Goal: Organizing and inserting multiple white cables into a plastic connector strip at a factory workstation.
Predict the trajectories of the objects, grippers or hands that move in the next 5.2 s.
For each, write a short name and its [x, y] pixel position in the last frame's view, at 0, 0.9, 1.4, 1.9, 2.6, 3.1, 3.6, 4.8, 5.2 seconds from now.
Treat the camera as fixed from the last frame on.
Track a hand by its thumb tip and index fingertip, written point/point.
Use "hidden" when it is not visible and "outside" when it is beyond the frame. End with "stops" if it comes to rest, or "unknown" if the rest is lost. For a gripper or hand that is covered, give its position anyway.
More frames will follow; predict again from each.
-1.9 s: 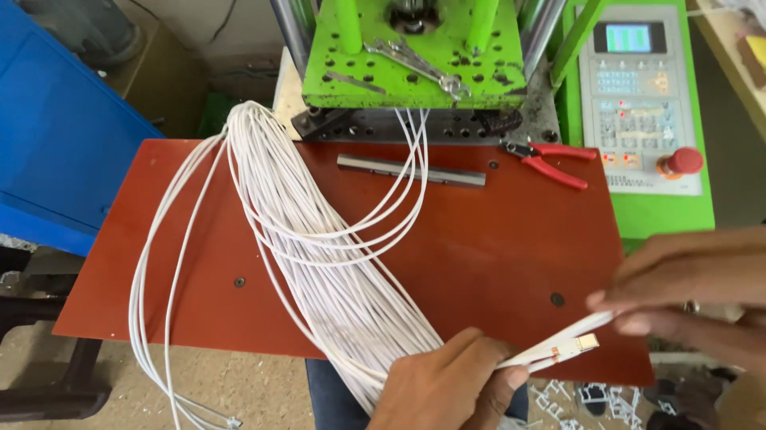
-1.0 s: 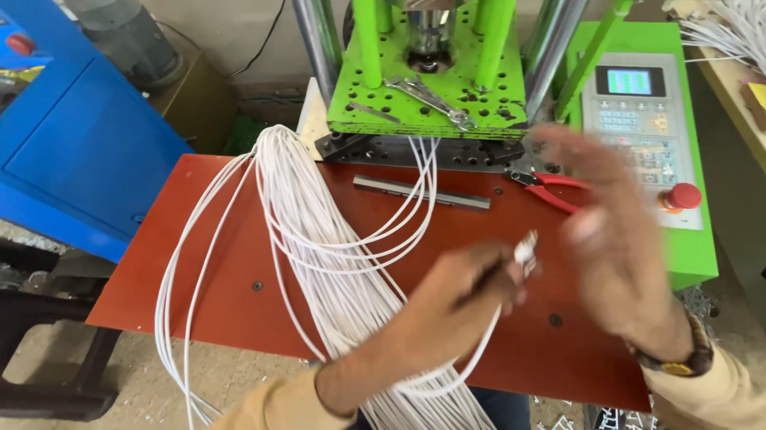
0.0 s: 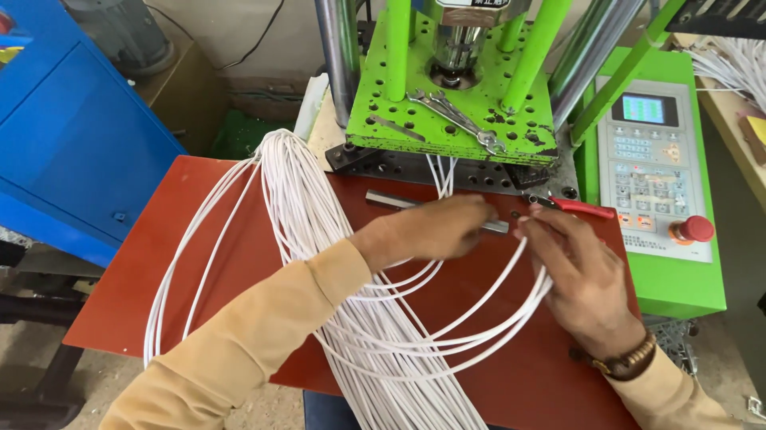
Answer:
grey metal connector strip: [433, 211] [466, 265] [464, 242] [452, 235] [455, 233] [471, 225] [462, 224] [466, 222] [479, 223]
bunch of four white cables: [467, 340] [476, 334] [473, 335] [474, 340] [467, 345] [484, 346] [485, 345] [484, 337] [492, 351]
left hand: [483, 238]/[492, 227] [459, 291]/[464, 259] [444, 267]/[447, 246] [446, 254]/[452, 240] [443, 250]/[449, 240] [443, 253]/[445, 233] stops
right hand: [535, 247]/[528, 223] [531, 234]/[538, 216] [485, 249]/[485, 236] [483, 248]/[482, 236] [484, 251]/[469, 238] [506, 235]/[522, 211] [510, 239]/[498, 218] [490, 252]/[515, 207] [515, 266]/[549, 256]

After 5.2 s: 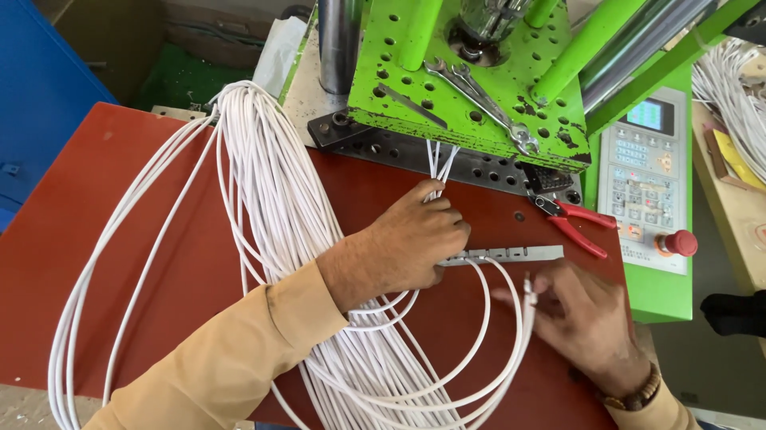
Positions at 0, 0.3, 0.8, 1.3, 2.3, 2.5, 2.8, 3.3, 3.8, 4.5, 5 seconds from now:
grey metal connector strip: [488, 256] [486, 258] [476, 254] [470, 252] [479, 258] [478, 260] [473, 259] [478, 258] [476, 264] stops
bunch of four white cables: [481, 388] [481, 386] [481, 378] [470, 372] [458, 368] [459, 365] [454, 358] [460, 366] [463, 383] [457, 388] [455, 392]
left hand: [428, 272]/[436, 250] [427, 274]/[435, 249] [425, 269]/[435, 247] [424, 268]/[432, 247] [421, 272]/[431, 249] [419, 275]/[428, 254] [422, 278]/[437, 247] [428, 272]/[443, 249] [439, 279]/[446, 258] [449, 280]/[452, 246] [450, 283]/[451, 250]
right hand: [511, 295]/[550, 290] [523, 291]/[522, 270] [517, 264]/[514, 243] [517, 268]/[502, 248] [624, 323]/[598, 287] [580, 288]/[558, 256] [531, 269]/[522, 251] [535, 272]/[519, 249] [526, 283]/[525, 269] [525, 307]/[479, 280] [542, 288]/[514, 262]

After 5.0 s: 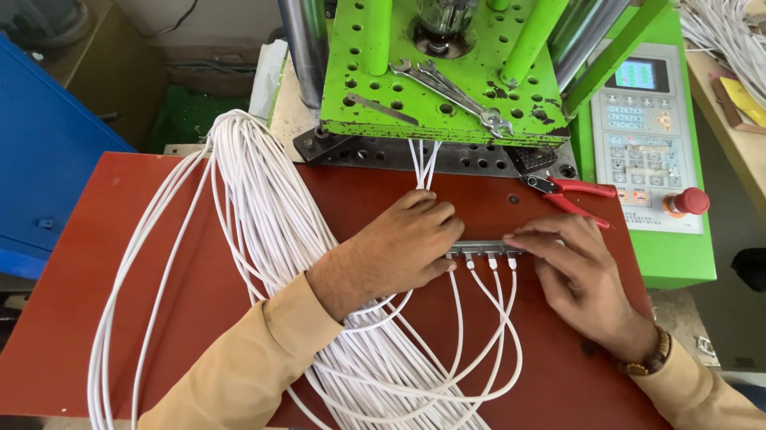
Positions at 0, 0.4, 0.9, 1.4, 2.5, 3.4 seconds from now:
grey metal connector strip: [476, 247] [476, 247] [474, 248] [476, 251] [477, 259] [481, 270]
bunch of four white cables: [473, 376] [470, 373] [468, 374] [467, 372] [486, 352] [487, 348]
bunch of white cables with molded ends: [389, 307] [389, 307] [389, 307] [389, 307] [420, 199] [416, 245]
left hand: [452, 269]/[448, 237] [452, 269]/[446, 241] [451, 271]/[445, 242] [451, 273]/[445, 244] [451, 281]/[447, 254] [432, 206]/[393, 183]
right hand: [545, 262]/[511, 239] [537, 260]/[512, 245] [533, 265]/[513, 256] [528, 235]/[514, 211] [434, 110]/[432, 100] [455, 91]/[455, 79]

